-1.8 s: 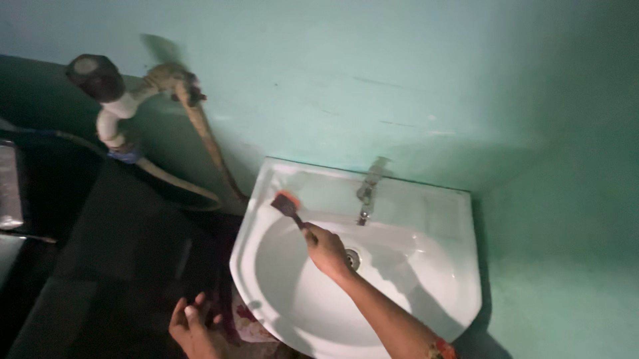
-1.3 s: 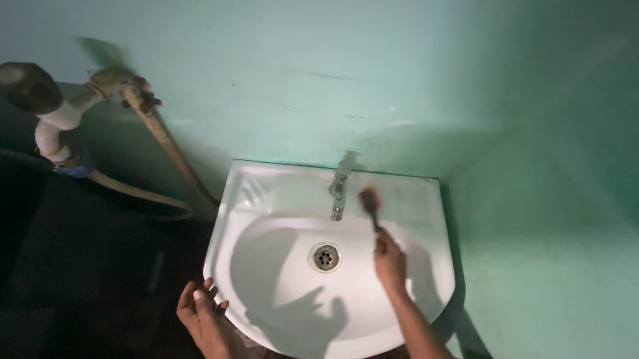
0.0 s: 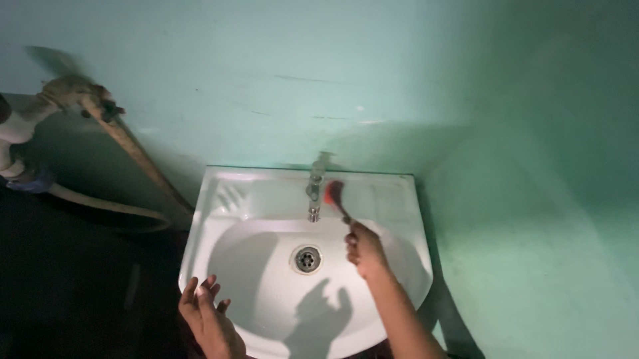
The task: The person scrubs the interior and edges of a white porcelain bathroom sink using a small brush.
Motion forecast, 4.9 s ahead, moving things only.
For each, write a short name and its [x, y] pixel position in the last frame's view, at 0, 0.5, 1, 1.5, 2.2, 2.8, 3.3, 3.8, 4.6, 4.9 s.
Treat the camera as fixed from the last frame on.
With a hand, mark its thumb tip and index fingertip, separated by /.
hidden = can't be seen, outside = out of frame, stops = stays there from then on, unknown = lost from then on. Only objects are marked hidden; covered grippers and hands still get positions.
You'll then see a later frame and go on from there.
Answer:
small dark scrub brush with orange bristles: [336, 197] [345, 192] [397, 197] [375, 193] [374, 209] [338, 217] [352, 320] [387, 336] [230, 334] [229, 334]
left hand: [203, 287]/[191, 283] [217, 279]/[207, 271] [225, 275]/[215, 269] [219, 281]/[209, 273] [233, 279]/[231, 268] [246, 286]/[246, 275] [279, 302]/[277, 289] [260, 336]/[248, 315] outside/[154, 345] outside/[129, 354]
right hand: [354, 225]/[346, 222] [356, 221]/[350, 214] [405, 223]/[398, 218] [388, 223]/[382, 217] [386, 242]/[381, 236] [351, 248]/[350, 239] [381, 337]/[373, 332] [435, 355]/[426, 354] [266, 338]/[261, 334] [262, 336]/[262, 333]

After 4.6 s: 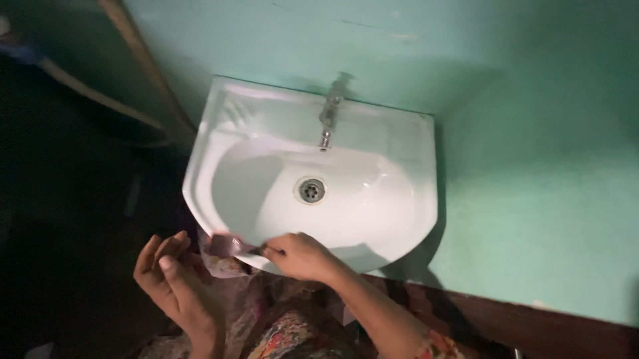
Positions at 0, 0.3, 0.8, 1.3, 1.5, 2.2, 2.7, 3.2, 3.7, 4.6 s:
small dark scrub brush with orange bristles: [231, 246] [230, 247] [261, 265] [244, 125] [209, 188] [266, 174] [293, 221] [310, 203] [309, 204] [305, 184]
left hand: [169, 260]/[158, 242] [142, 264]/[133, 248] [147, 261]/[142, 242] [142, 270]/[134, 254] [149, 264]/[144, 248] [208, 245]/[202, 230] [270, 249]/[328, 227] [129, 265]/[240, 193] outside/[143, 129] unknown
right hand: [265, 254]/[261, 250] [261, 252]/[261, 251] [302, 266]/[308, 272] [260, 148]/[260, 146] [242, 207]/[243, 203] [282, 194]/[282, 193] [312, 234]/[305, 232] [332, 219]/[333, 221] [330, 219]/[331, 220] [327, 200]/[328, 200]

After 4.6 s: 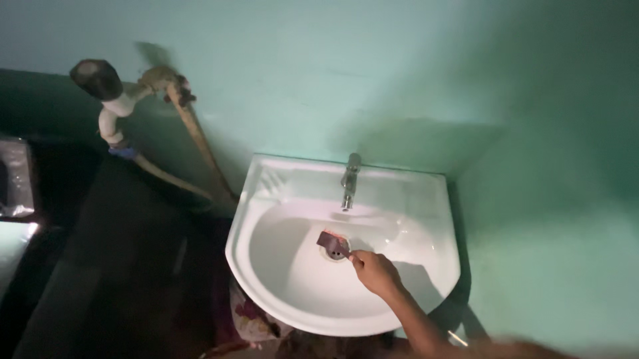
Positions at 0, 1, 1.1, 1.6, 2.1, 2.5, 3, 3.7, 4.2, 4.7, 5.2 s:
small dark scrub brush with orange bristles: [332, 243] [369, 260] [376, 263] [311, 254] [326, 297] [322, 250] [372, 264] [333, 239] [361, 290] [308, 244] [367, 259]
left hand: [285, 355]/[469, 240] [326, 258]/[293, 231] [321, 265]/[290, 238] [297, 270]/[267, 244] [292, 268]/[265, 245] [292, 268]/[268, 246] [295, 269]/[275, 247] [296, 276]/[283, 254] [316, 278]/[305, 255] [327, 271]/[316, 251] [308, 273]/[303, 258]
right hand: [354, 258]/[354, 258] [383, 273]/[387, 276] [385, 271]/[389, 271] [327, 268]/[326, 276] [356, 297]/[347, 299] [334, 267]/[335, 271] [387, 273]/[385, 276] [349, 256]/[346, 253] [387, 290]/[383, 293] [328, 261]/[329, 257] [381, 271]/[377, 270]

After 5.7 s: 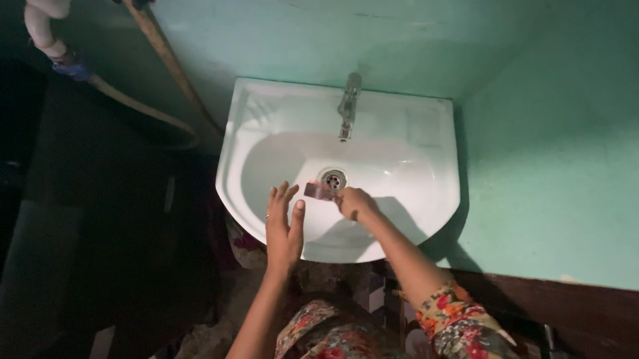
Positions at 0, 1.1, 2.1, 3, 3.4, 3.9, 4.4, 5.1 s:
small dark scrub brush with orange bristles: [319, 191] [350, 216] [300, 186] [319, 199] [284, 158] [374, 135] [291, 157] [332, 153]
left hand: [301, 202]/[296, 188] [300, 201]/[296, 186] [289, 204]/[284, 189] [264, 203]/[265, 192] [262, 202]/[263, 191] [266, 203]/[268, 191] [258, 211]/[260, 198] [267, 211]/[270, 198]
right hand: [335, 201]/[338, 203] [378, 219]/[366, 218] [318, 195]/[313, 194] [343, 215]/[338, 212] [313, 179]/[308, 167] [389, 166]/[386, 156] [319, 178]/[314, 167] [359, 176]/[356, 168]

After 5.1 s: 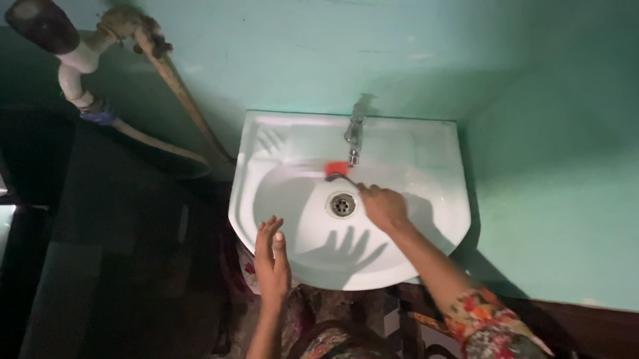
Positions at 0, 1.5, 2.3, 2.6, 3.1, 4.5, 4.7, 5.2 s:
small dark scrub brush with orange bristles: [338, 174] [316, 238] [306, 228] [352, 257] [295, 247] [262, 163] [234, 217] [251, 125]
left hand: [279, 233]/[281, 220] [285, 231]/[285, 219] [284, 234]/[283, 222] [281, 236]/[280, 224] [269, 252]/[265, 235] [213, 257]/[209, 241] [200, 248]/[197, 230] [234, 219]/[227, 204]
right hand: [366, 195]/[363, 187] [337, 244]/[332, 244] [328, 230]/[322, 233] [382, 247]/[370, 250] [325, 246]/[315, 246] [283, 183]/[284, 179] [265, 229]/[260, 220] [269, 134]/[263, 125]

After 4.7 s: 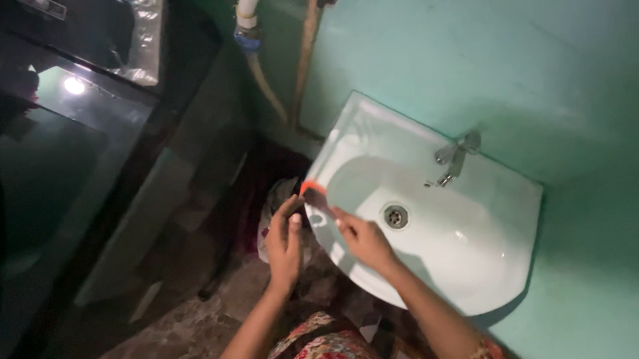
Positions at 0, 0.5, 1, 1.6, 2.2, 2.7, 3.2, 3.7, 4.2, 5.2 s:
small dark scrub brush with orange bristles: [316, 198] [366, 122] [359, 148] [424, 157] [358, 130] [357, 129] [320, 215] [365, 140] [391, 157] [466, 183]
left hand: [297, 216]/[294, 198] [342, 205]/[335, 187] [336, 207]/[333, 190] [323, 210]/[324, 196] [317, 210]/[317, 199] [337, 214]/[338, 202] [285, 218]/[290, 206] [315, 211]/[320, 199] [317, 213]/[323, 200] [348, 206]/[354, 199]
right hand: [342, 223]/[337, 212] [379, 138]/[375, 127] [376, 165]/[371, 158] [412, 182]/[419, 171] [366, 153]/[362, 147] [368, 150]/[365, 139] [345, 235]/[338, 223] [368, 175]/[370, 159] [385, 189]/[379, 181] [464, 208]/[457, 201]

